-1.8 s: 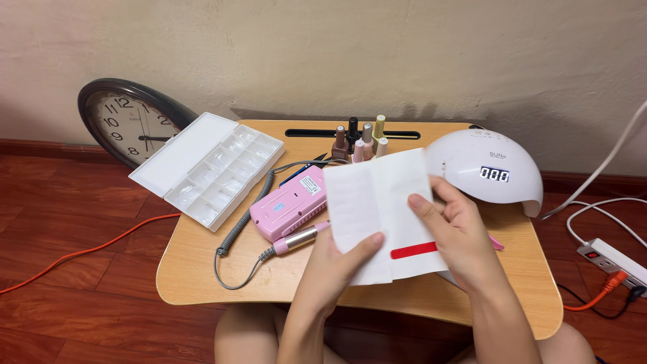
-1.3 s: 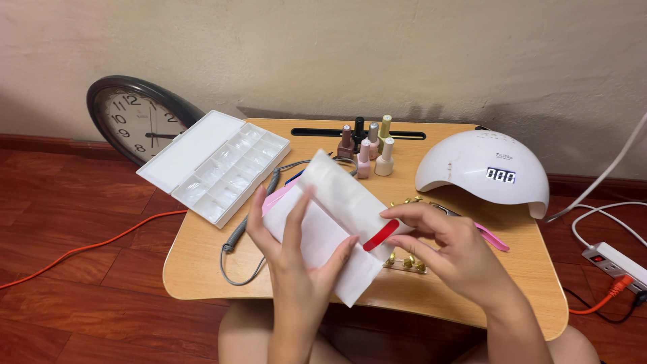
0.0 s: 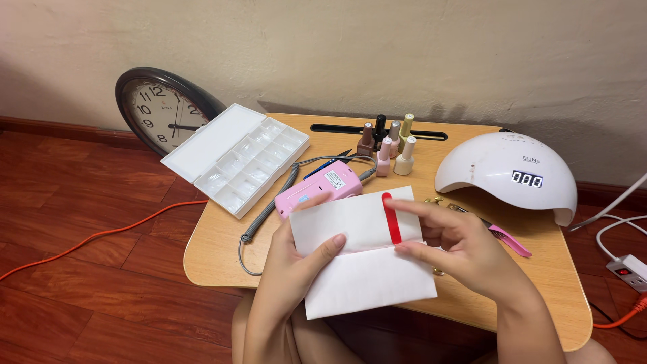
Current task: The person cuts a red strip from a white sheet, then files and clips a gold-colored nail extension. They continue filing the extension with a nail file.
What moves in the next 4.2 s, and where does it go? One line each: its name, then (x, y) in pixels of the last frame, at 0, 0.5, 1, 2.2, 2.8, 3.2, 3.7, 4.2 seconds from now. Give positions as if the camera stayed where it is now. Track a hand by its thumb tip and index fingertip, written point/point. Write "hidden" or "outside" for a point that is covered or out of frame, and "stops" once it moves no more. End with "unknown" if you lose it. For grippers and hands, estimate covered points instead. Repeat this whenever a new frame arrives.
white sheet with red adhesive strip: (362, 253) (348, 236) (347, 245) (363, 226) (333, 227) (310, 232) (303, 237) (318, 228)
red and blue thread snips: (327, 164) (327, 164) (327, 164) (327, 164) (327, 164) (327, 164) (311, 171) (342, 122)
left hand: (342, 236)/(331, 196) (364, 223)/(364, 205) (370, 234)/(364, 208) (390, 217)/(361, 162) (341, 198)/(338, 191) (321, 196)/(321, 196) (318, 203)/(316, 206) (334, 192)/(331, 194)
right hand: (399, 252)/(386, 206) (379, 245)/(366, 214) (385, 244)/(371, 204) (390, 222)/(390, 202) (346, 211)/(349, 196) (349, 145)/(338, 141) (320, 175)/(311, 172) (346, 130)/(359, 122)

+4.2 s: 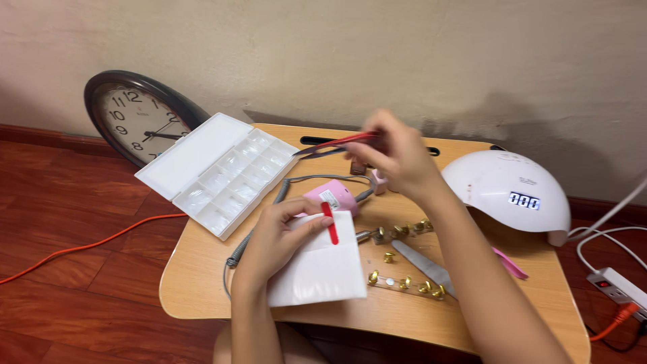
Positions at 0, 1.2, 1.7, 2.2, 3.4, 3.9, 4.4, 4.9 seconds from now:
white sheet with red adhesive strip: (316, 260) (384, 278) (382, 283) (380, 283) (384, 288) (382, 287) (381, 284) (386, 286)
red and blue thread snips: (341, 144) (445, 237) (441, 239) (457, 235) (442, 242) stops
left hand: (334, 220)/(329, 221) (411, 246)/(405, 245) (415, 250)/(409, 248) (412, 246)/(403, 255) (417, 252)/(410, 254) (418, 252)/(409, 254) (416, 248)/(409, 250) (418, 245)/(420, 240)
right hand: (345, 151)/(358, 143) (444, 245)/(430, 218) (442, 245)/(427, 228) (461, 243)/(446, 228) (447, 249)/(426, 235) (442, 244)/(424, 233) (437, 246)/(423, 238) (433, 245)/(423, 240)

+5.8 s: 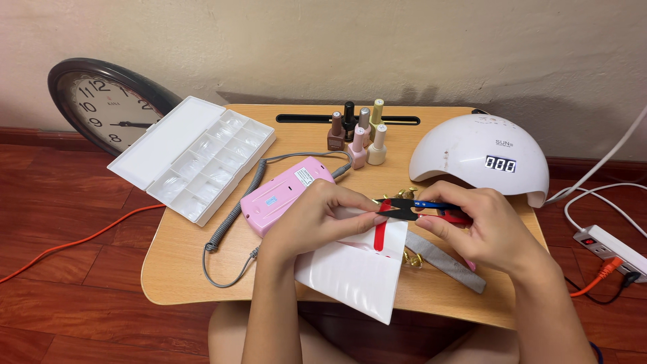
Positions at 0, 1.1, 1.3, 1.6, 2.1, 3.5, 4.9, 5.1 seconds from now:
white sheet with red adhesive strip: (354, 265) (348, 284) (352, 288) (353, 290) (353, 286) (352, 281) (355, 296) (355, 296)
red and blue thread snips: (423, 210) (422, 220) (417, 227) (422, 228) (421, 231) (417, 226) (422, 246) (422, 245)
left hand: (380, 220)/(386, 220) (378, 242)/(382, 240) (382, 246)/(386, 245) (383, 248)/(389, 245) (387, 245)/(391, 248) (390, 240)/(372, 253) (387, 259)/(393, 254) (386, 256)/(394, 251)
right hand: (420, 221)/(419, 207) (422, 227)/(430, 242) (418, 232)/(434, 250) (424, 232)/(438, 253) (424, 236)/(439, 252) (416, 232)/(435, 245) (424, 239)/(433, 267) (423, 237)/(433, 266)

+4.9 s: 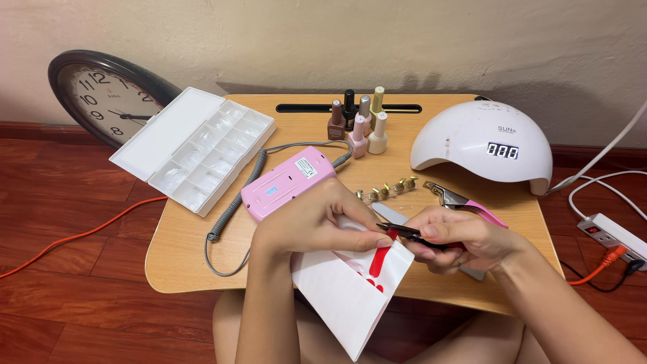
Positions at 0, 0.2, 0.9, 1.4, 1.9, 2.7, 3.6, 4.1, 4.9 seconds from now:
white sheet with red adhesive strip: (351, 285) (351, 286) (298, 202) (285, 144) stops
red and blue thread snips: (420, 236) (420, 235) (439, 195) (399, 179) (396, 191) (403, 198) (372, 168) stops
small red adhesive piece: hidden hidden hidden (377, 165) (373, 178) (375, 186) (367, 223) (378, 222) (402, 243)
left hand: (384, 248)/(389, 243) (383, 246)/(390, 241) (294, 152)/(305, 171) (275, 118)/(260, 93) (358, 179)/(363, 169) (370, 183)/(374, 189) (366, 221)/(363, 227) (372, 218)/(372, 225) (398, 239)/(393, 250)
right hand: (422, 228)/(431, 257) (420, 226)/(431, 256) (441, 198)/(442, 226) (389, 184)/(396, 201) (393, 205)/(392, 194) (396, 208)/(398, 193) (376, 168)/(386, 170) (378, 185)/(370, 191) (416, 241)/(417, 237)

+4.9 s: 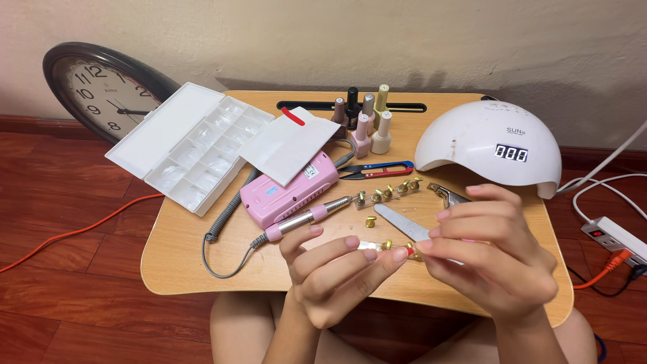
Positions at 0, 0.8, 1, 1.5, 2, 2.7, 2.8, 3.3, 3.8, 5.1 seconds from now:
small red adhesive piece: (409, 252) (376, 227) (369, 222) (375, 222) (414, 224) (419, 230) (421, 231) (415, 232) (411, 235) (398, 238)
left hand: (405, 247)/(401, 259) (330, 213)/(363, 220) (346, 208)/(375, 226) (358, 208)/(376, 230) (401, 235)/(408, 225) (397, 248)/(416, 235) (403, 246)/(418, 238) (409, 236)/(410, 229) (405, 235)/(405, 238) (387, 238)/(391, 243)
right hand: (424, 250)/(425, 246) (421, 227)/(423, 214) (422, 232)/(439, 231) (433, 206)/(441, 221) (449, 198)/(438, 225) (423, 236)/(417, 238) (425, 237)/(422, 241) (423, 234)/(422, 244) (421, 236)/(409, 250) (405, 237)/(398, 237)

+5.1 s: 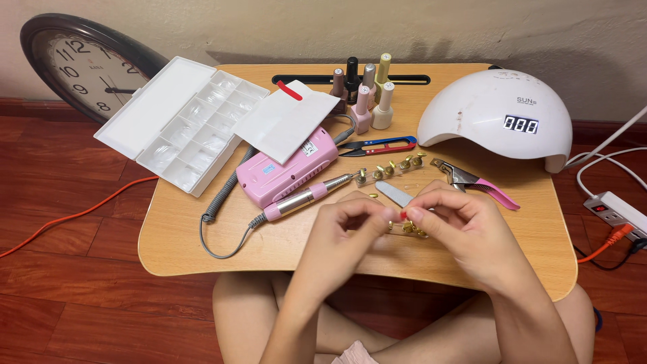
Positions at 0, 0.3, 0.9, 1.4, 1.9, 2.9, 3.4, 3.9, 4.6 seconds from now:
small red adhesive piece: (403, 214) (437, 199) (416, 186) (422, 188) (425, 208) (436, 217) (432, 223) (421, 216) hidden
small gold nail tip holder: (373, 196) (373, 196) (373, 198) (409, 204) (427, 214) (432, 216) (429, 222) (419, 220) (425, 227)
left hand: (393, 215)/(397, 220) (347, 204)/(349, 206) (375, 206)/(378, 195) (416, 211)/(421, 223) (426, 217)/(437, 238) (430, 224)/(438, 235) (431, 227)/(426, 250) (420, 223)/(419, 213) (423, 211)/(427, 218)
right hand: (410, 213)/(404, 214) (445, 200)/(441, 199) (426, 187)/(418, 182) (435, 187)/(427, 185) (440, 212)/(434, 207) (435, 228)/(433, 211) (437, 229)/(429, 222) (428, 214)/(415, 213) (429, 231)/(422, 221)

